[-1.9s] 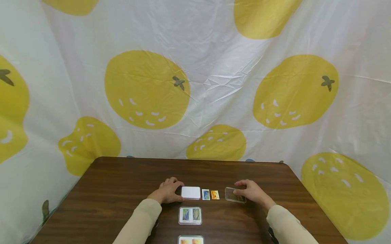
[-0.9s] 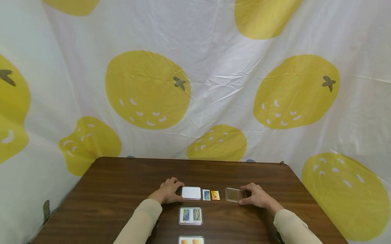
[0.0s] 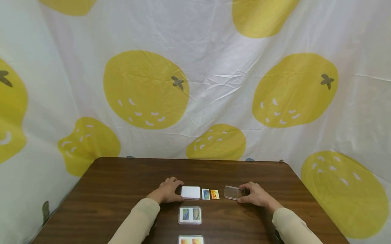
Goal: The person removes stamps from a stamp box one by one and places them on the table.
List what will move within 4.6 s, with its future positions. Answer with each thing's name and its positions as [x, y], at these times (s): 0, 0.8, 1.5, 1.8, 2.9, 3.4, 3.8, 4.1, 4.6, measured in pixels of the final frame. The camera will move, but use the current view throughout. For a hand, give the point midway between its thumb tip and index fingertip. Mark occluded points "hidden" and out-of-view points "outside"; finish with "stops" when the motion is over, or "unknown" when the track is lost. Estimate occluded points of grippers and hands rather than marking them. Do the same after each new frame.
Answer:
clear plastic lid: [235, 193] [224, 189] [203, 186] [197, 187] [190, 190] stops
right hand: [238, 190] [228, 186] [209, 183] [203, 184] [197, 186] stops

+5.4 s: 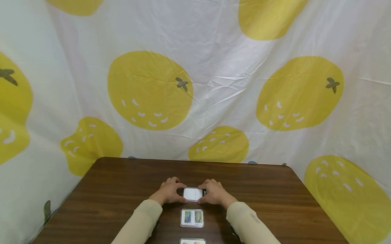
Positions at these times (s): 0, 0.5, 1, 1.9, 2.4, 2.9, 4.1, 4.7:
left hand: [190, 190] [190, 190] [189, 190] [189, 187] [190, 188] [188, 195] [189, 212] [188, 214]
right hand: [200, 191] [200, 191] [200, 190] [205, 185] [207, 189] [207, 195] [200, 211] [199, 211]

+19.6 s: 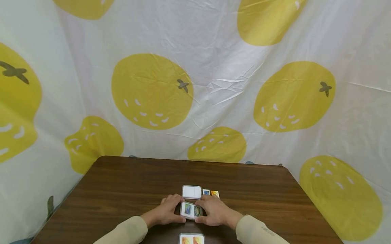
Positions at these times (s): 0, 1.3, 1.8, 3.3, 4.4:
clear plastic lid: [191, 210] [192, 211] [195, 208] [242, 213] [242, 215]
right hand: [197, 207] [197, 206] [201, 204] [244, 208] [239, 198]

